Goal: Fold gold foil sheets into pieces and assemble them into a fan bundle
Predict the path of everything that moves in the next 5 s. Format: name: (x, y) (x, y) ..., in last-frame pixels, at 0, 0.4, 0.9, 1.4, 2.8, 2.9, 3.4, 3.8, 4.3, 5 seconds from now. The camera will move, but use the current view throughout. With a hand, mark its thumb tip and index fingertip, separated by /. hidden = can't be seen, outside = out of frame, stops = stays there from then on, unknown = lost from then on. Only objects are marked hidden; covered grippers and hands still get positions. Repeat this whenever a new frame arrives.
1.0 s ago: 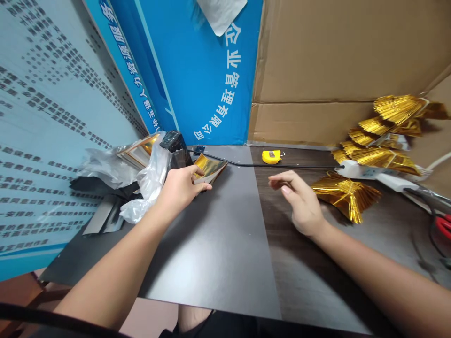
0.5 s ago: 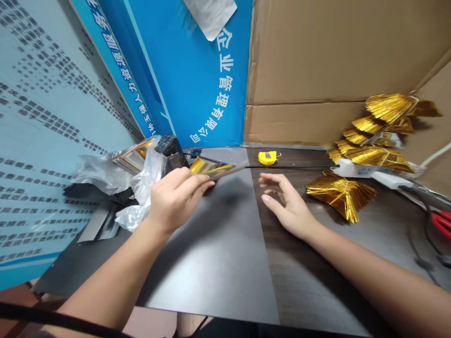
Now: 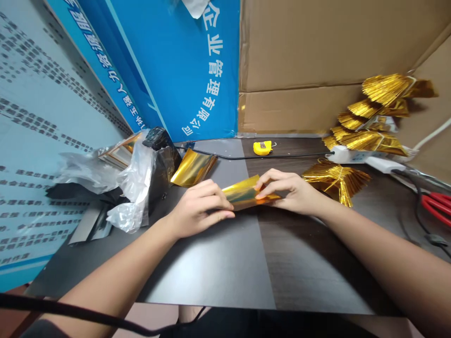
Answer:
gold foil sheet with white back: (247, 193) (247, 203) (253, 198) (262, 221) (246, 211) (245, 211) (249, 210) stops
left hand: (233, 214)/(233, 212) (240, 229)/(241, 226) (233, 198)/(229, 187) (235, 224)/(252, 221) (221, 207)/(239, 194) (222, 208)/(239, 196) (229, 214)/(244, 212) (229, 213)/(240, 212) (229, 213)/(238, 212) (231, 212)/(240, 206)
right hand: (259, 201)/(256, 201) (265, 202)/(252, 208) (265, 180)/(265, 174) (255, 192)/(250, 184) (252, 212)/(244, 212) (251, 215)/(244, 212) (253, 224)/(243, 215) (258, 224)/(240, 212) stops

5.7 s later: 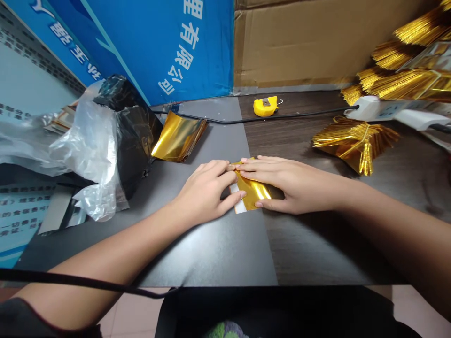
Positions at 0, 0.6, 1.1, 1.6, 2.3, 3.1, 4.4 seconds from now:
left hand: (243, 192)/(235, 184) (250, 202)/(238, 180) (249, 203)/(235, 185) (250, 203)/(234, 187) (250, 201)/(233, 186) (247, 201)/(233, 183) (243, 195)/(243, 192)
right hand: (257, 201)/(237, 173) (256, 202)/(236, 175) (256, 181)/(240, 172) (261, 193)/(246, 177) (267, 206)/(248, 152) (256, 172)/(241, 156) (252, 184)/(240, 160)

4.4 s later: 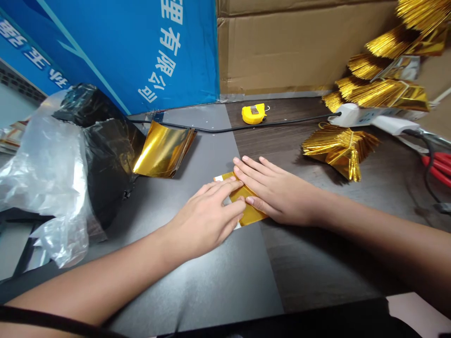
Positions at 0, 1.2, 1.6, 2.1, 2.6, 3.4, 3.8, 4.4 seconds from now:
gold foil sheet with white back: (242, 200) (242, 198) (242, 198) (244, 200) (244, 200) (266, 273) (265, 286) (248, 218)
left hand: (239, 213)/(239, 208) (239, 214)/(248, 202) (239, 214)/(245, 204) (238, 215)/(244, 207) (238, 217)/(244, 205) outside/(249, 292) (273, 318)/(248, 316) (242, 242)/(240, 238)
right hand: (248, 199)/(233, 173) (265, 206)/(243, 190) (259, 206)/(242, 176) (264, 220)/(241, 172) (256, 202)/(241, 182) (277, 276)/(267, 271) outside/(264, 296) (271, 240)/(251, 227)

